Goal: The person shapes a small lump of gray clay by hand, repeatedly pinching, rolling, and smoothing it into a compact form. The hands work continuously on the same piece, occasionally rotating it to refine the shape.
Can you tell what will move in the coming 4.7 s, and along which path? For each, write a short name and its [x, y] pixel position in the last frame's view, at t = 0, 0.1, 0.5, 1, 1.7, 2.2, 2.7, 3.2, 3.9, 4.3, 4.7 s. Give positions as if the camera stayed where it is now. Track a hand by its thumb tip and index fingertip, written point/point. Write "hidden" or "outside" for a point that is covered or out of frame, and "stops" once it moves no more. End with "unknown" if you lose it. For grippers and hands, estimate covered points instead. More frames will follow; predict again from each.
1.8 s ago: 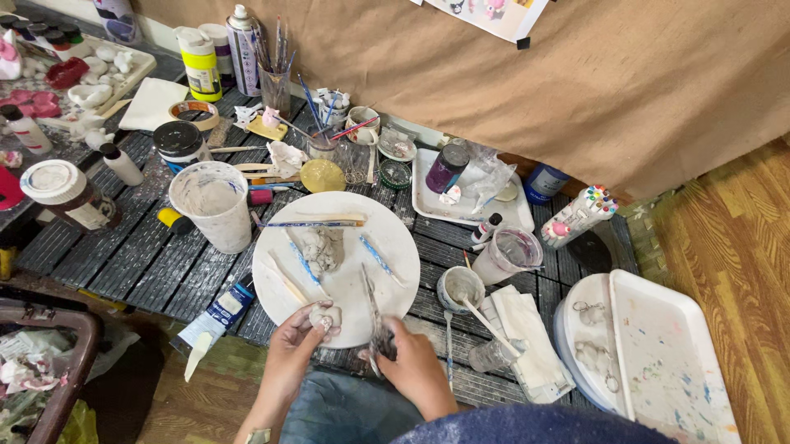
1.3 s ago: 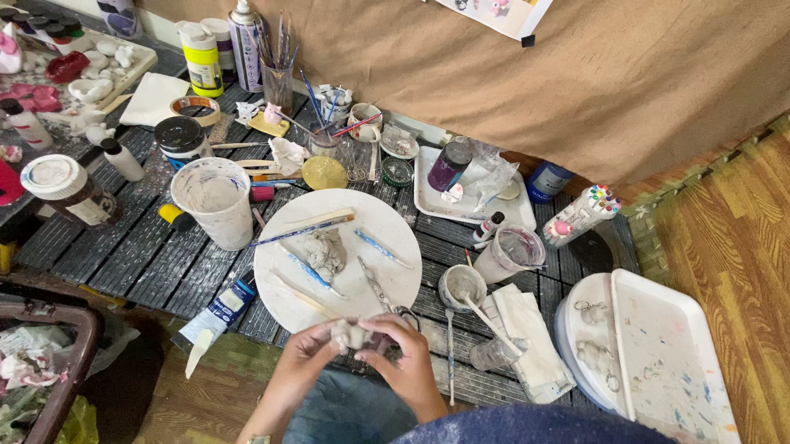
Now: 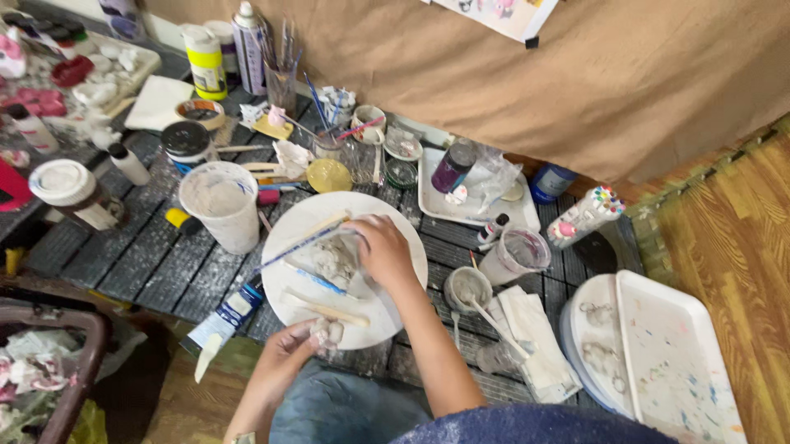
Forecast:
small gray clay figure: [326, 333] [328, 336] [327, 334] [323, 340] [356, 340] [374, 358] [373, 366] [378, 372] [376, 359] [377, 363] [385, 358]
blue-handled paintbrush with orange bristles: [304, 244] [296, 246] [297, 241] [477, 199] [539, 249] [530, 242] stops
left hand: [319, 338]/[329, 323] [322, 340]/[333, 328] [320, 342]/[329, 326] [318, 346]/[325, 329] [351, 351]/[360, 328] [364, 361]/[377, 337] [368, 367]/[381, 349] [375, 375]/[389, 354] [381, 373]/[383, 344] [388, 382]/[385, 339] [390, 384]/[381, 332]
right hand: [360, 239]/[347, 228] [345, 225]/[330, 219] [339, 227]/[331, 220] [466, 202]/[470, 195] [536, 255]/[549, 227] [376, 390]/[393, 354] [383, 388]/[392, 371] [391, 385]/[397, 377] [384, 374]/[395, 358] [397, 363]/[385, 349] [406, 364]/[398, 350]

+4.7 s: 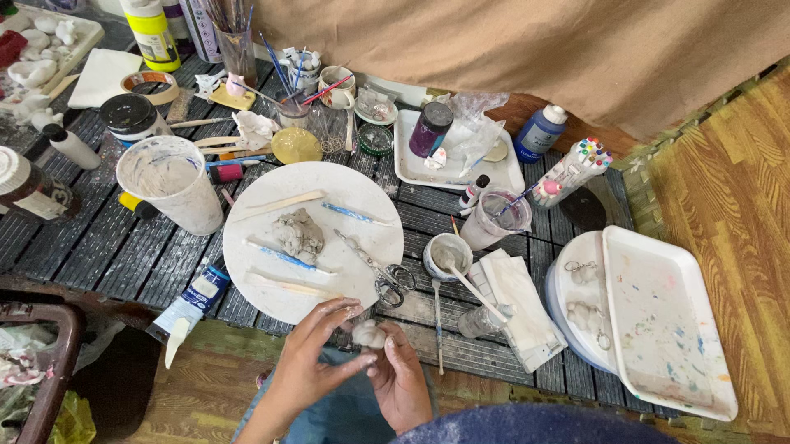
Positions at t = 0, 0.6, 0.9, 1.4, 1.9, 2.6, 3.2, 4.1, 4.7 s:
small gray clay figure: [368, 334] [366, 334] [366, 338] [369, 337] [375, 336] [368, 335] [367, 342] [359, 345] [353, 344]
left hand: [368, 362]/[356, 310] [372, 356]/[362, 311] [370, 360]/[363, 317] [372, 361]/[363, 313] [365, 361]/[364, 319] [366, 358]/[361, 313] [367, 380]/[362, 319] [370, 360]/[364, 330] [366, 355]/[360, 332]
right hand: [390, 339]/[381, 325] [385, 341]/[373, 324] [381, 343]/[373, 332] [384, 345]/[375, 324] [367, 351]/[381, 319] [364, 353]/[396, 317] [382, 348]/[376, 347] [390, 346]/[378, 339] [384, 347]/[373, 340]

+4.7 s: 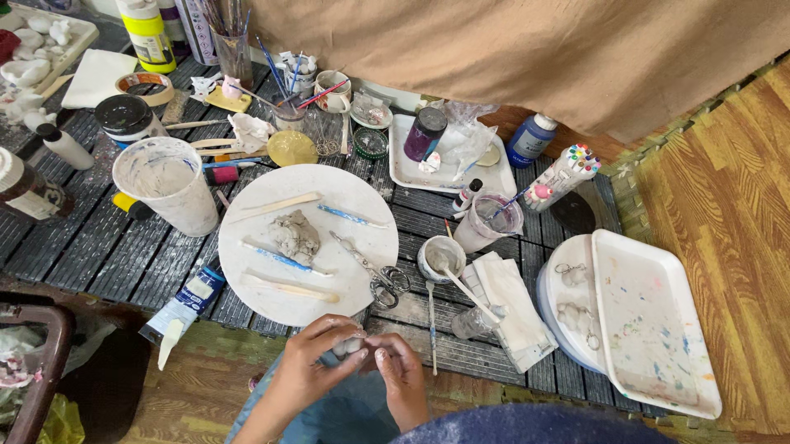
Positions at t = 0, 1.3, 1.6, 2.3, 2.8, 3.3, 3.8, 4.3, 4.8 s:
small gray clay figure: [349, 345] [366, 343] [367, 335] [368, 335] [367, 336] [368, 342] [371, 344] [374, 347] [379, 347]
right hand: [379, 349]/[369, 342] [379, 346]/[377, 336] [383, 346]/[382, 325] [375, 350]/[382, 328] [376, 351]/[382, 329] [382, 351]/[381, 330] [383, 357]/[386, 340] stops

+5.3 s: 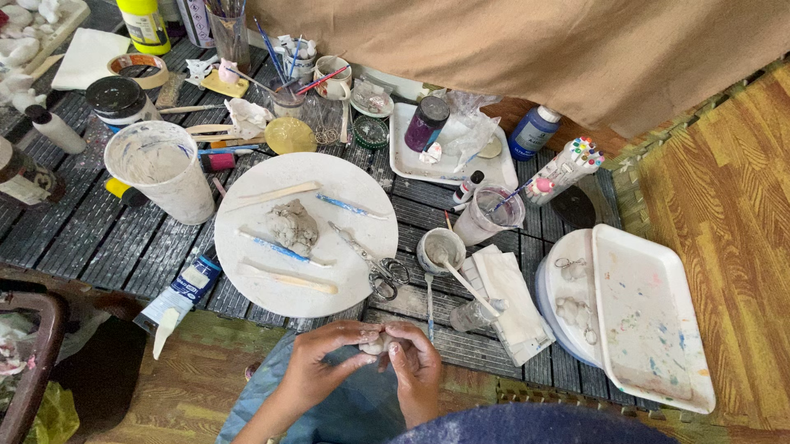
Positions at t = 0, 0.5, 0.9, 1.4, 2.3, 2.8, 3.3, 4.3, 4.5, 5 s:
left hand: [372, 360]/[373, 334] [365, 343]/[371, 315] [368, 349]/[369, 318] [372, 356]/[373, 324] [377, 363]/[379, 333] [365, 343]/[371, 319] [367, 351]/[372, 325] [372, 364]/[377, 334] [374, 364]/[383, 335] [366, 347]/[373, 324]

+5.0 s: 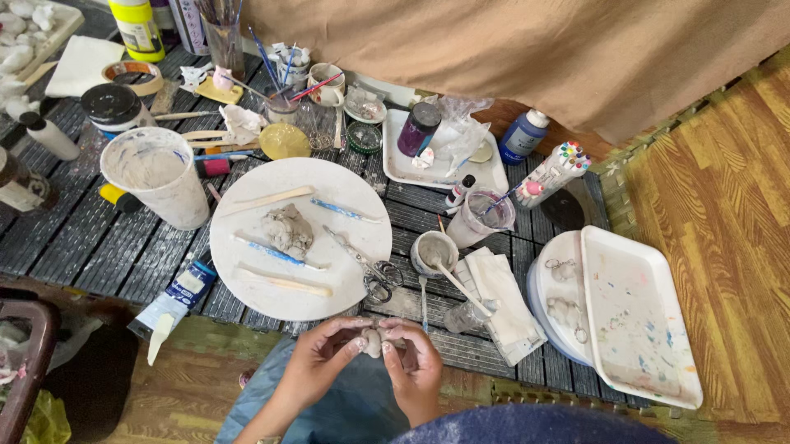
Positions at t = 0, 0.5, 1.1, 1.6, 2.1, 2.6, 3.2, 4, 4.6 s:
small gray clay figure: [370, 340] [368, 341] [362, 341] [292, 309] [299, 316] [318, 324] [340, 318] [343, 319] [351, 325]
blue-handled paintbrush with orange bristles: [496, 201] [496, 201] [496, 201] [496, 201] [496, 201] [538, 200] [418, 337] [423, 331] [371, 300]
left hand: [359, 347]/[366, 324] [357, 346]/[363, 325] [355, 346]/[362, 324] [283, 316]/[288, 296] [287, 324]/[296, 307] [313, 339]/[317, 316] [327, 322]/[345, 310] [340, 331]/[342, 312] [350, 345]/[348, 313]
right hand: [385, 345]/[388, 334] [382, 349]/[384, 332] [379, 349]/[379, 334] [408, 334]/[405, 321] [533, 242]/[542, 226] [551, 195]/[553, 193] [465, 346]/[468, 337] [465, 339]/[466, 334] [365, 330]/[366, 309]

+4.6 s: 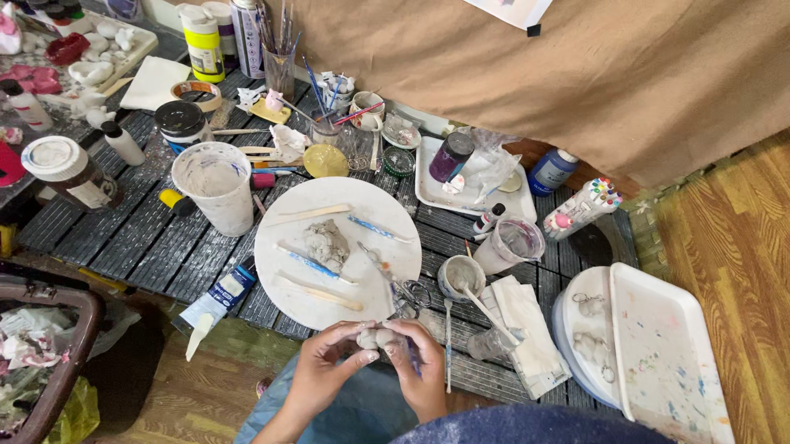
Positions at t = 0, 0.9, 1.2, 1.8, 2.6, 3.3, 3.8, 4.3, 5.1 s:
small gray clay figure: [375, 338] [372, 341] [374, 341] [337, 294] [356, 316] [372, 341] stops
blue-handled paintbrush with orange bristles: [399, 314] [396, 319] [400, 327] [392, 296] [383, 258] stops
left hand: [372, 358]/[372, 325] [366, 353]/[371, 325] [368, 350]/[373, 320] [343, 308]/[343, 280] [341, 309]/[357, 298] [370, 341]/[368, 328] [372, 345]/[365, 328] [370, 335]/[362, 337] [374, 350]/[366, 332]
right hand: [388, 344]/[391, 324] [379, 364]/[391, 339] [373, 362]/[389, 349] [376, 317]/[377, 297] [358, 331]/[374, 313] [377, 350]/[386, 334] [383, 348]/[385, 333] [372, 356]/[383, 333] [385, 353]/[384, 339]

